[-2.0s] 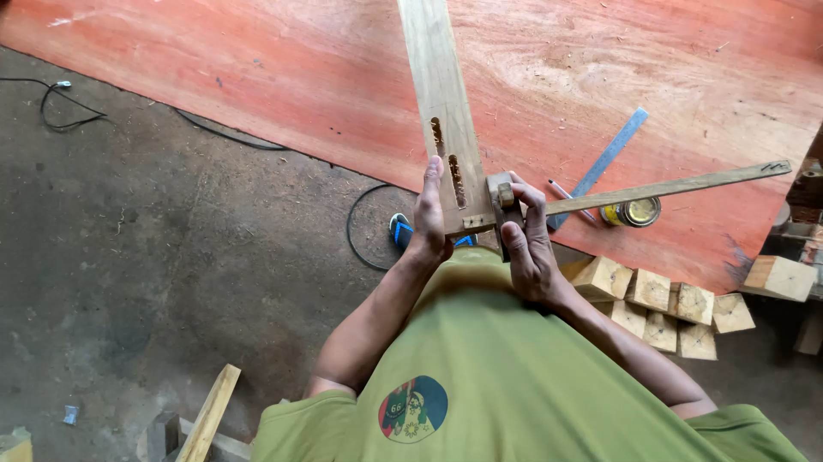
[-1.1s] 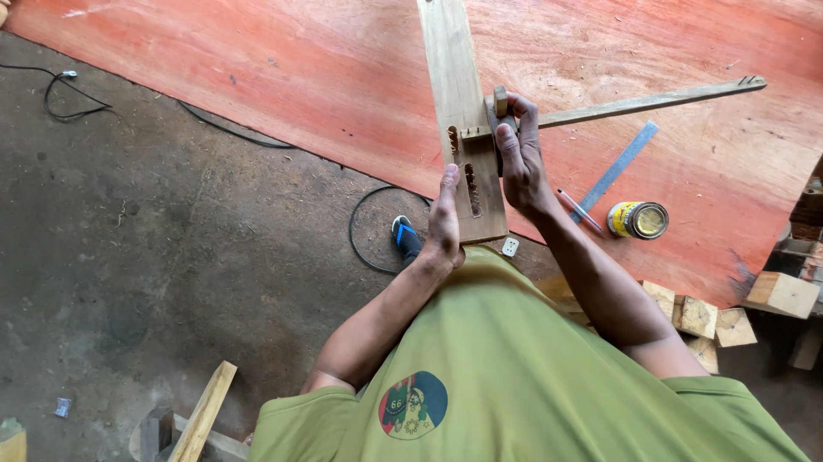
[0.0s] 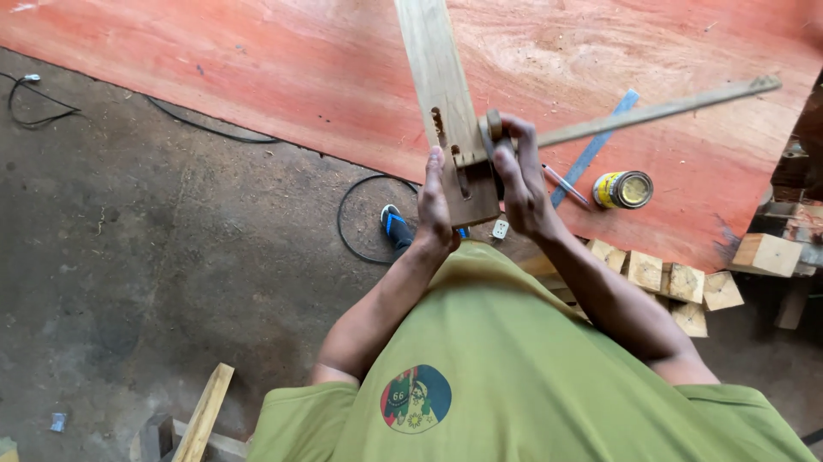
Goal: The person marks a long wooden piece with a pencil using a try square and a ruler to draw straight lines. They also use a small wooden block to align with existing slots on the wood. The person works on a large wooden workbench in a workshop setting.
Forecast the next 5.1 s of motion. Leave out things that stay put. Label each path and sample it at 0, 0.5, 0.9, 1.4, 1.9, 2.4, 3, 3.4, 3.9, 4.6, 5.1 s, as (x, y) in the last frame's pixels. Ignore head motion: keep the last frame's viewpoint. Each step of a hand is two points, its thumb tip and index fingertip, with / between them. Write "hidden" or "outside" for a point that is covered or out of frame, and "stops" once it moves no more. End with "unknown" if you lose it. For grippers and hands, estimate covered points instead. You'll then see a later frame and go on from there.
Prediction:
mortised wooden leg with turned end: (440, 90) (436, 84) (440, 76) (368, 72) (361, 63) (358, 1) (432, 14) stops
wooden marking gauge: (500, 146) (512, 186) (490, 101) (743, 115) (714, 218) (704, 232) stops
small yellow tin can: (622, 190) (622, 190) (622, 190) (622, 190) (622, 190) (622, 190) (622, 190) (620, 186) (397, 96) (309, 113) (310, 118)
left hand: (442, 141)/(459, 140) (440, 143)/(452, 139) (435, 151)/(451, 156) (357, 190)/(372, 194) (395, 128)/(327, 113) (327, 111)/(298, 67) (353, 88)/(334, 22) (346, 117)/(350, 118) (379, 96)/(368, 67) (298, 104)/(289, 91) (299, 100)/(290, 101)
right hand: (498, 148)/(494, 118) (511, 199)/(510, 164) (488, 103)/(482, 78) (722, 109)/(743, 99) (702, 181)/(705, 211) (543, 179)/(556, 172) (511, 172)/(543, 147) (597, 181)/(663, 161) (384, 121)/(395, 62) (298, 100)/(303, 77) (296, 100)/(305, 83)

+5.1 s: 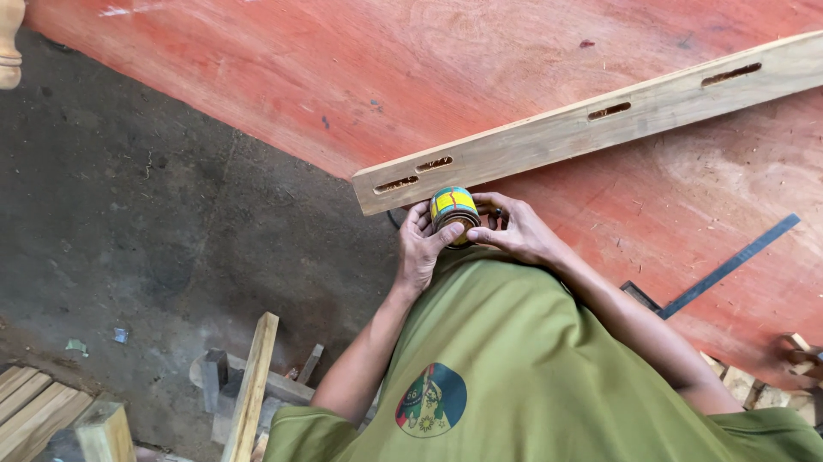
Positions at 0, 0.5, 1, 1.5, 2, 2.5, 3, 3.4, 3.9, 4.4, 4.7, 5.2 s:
pencil: hidden hidden hidden hidden hidden hidden (523, 196) (498, 181) (485, 180) (484, 179) (489, 181) (497, 185)
right hand: (466, 235)/(467, 196) (464, 233)/(466, 195) (464, 232)/(465, 196) (464, 232)/(465, 196) (465, 232)/(466, 197) (464, 231)/(465, 197) (506, 198)/(498, 195) (499, 183)/(485, 179) (482, 178)/(469, 179) (480, 177)/(468, 177) (486, 180)/(474, 179) (495, 183)/(486, 184)

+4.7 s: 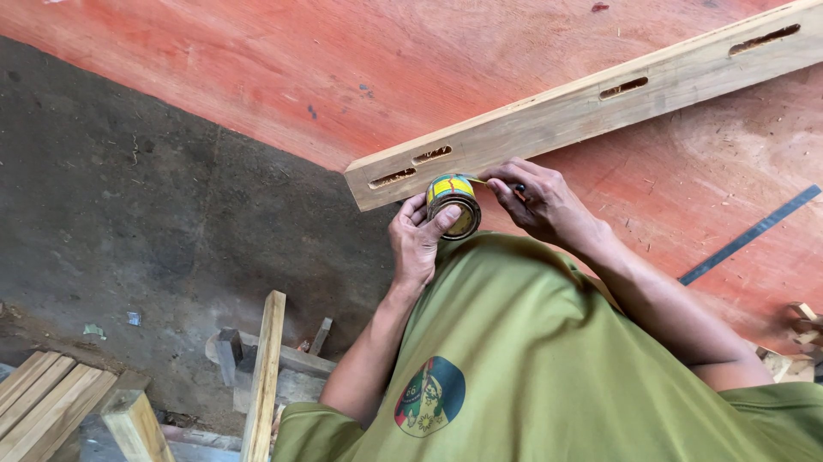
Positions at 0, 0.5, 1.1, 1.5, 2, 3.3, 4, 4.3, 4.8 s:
mortised wooden leg with turned end: (638, 92) (638, 92) (638, 92) (638, 92) (638, 92) (654, 142) (609, 152) (681, 185) outside
pencil: (494, 184) (501, 188) (486, 180) (492, 184) (516, 191) hidden (787, 253) stops
small yellow tin can: (453, 207) (451, 207) (452, 207) (451, 207) (451, 206) (702, 209) stops
left hand: (458, 208)/(434, 191) (457, 209)/(434, 191) (456, 209)/(433, 191) (457, 209)/(434, 191) (456, 209)/(433, 191) (385, 224)/(365, 232) (387, 220)/(388, 210) (354, 205)/(361, 206) (810, 258)/outside
right hand: (490, 181)/(477, 179) (501, 183)/(490, 183) (483, 175)/(472, 177) (491, 178)/(479, 178) (518, 188)/(508, 191) outside/(820, 252) (631, 161)/(623, 105) (713, 200)/(715, 167) outside

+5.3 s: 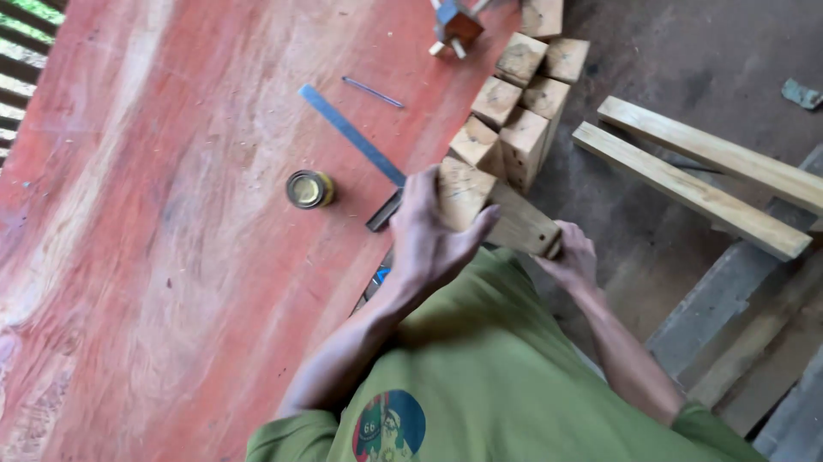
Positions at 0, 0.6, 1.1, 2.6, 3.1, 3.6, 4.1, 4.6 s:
mortised wooden leg with turned end: (495, 212) (526, 158) (506, 166) hidden hidden hidden hidden hidden
left hand: (498, 215)/(444, 166) (541, 174)/(505, 135) (514, 212)/(509, 181) outside outside outside outside (262, 450)/outside
right hand: (536, 259)/(553, 225) (523, 191)/(536, 170) (498, 193)/(518, 186) (383, 279)/(403, 272) (352, 293)/(370, 288) (283, 369)/(303, 364) (301, 359)/(324, 349) (307, 351)/(327, 343)

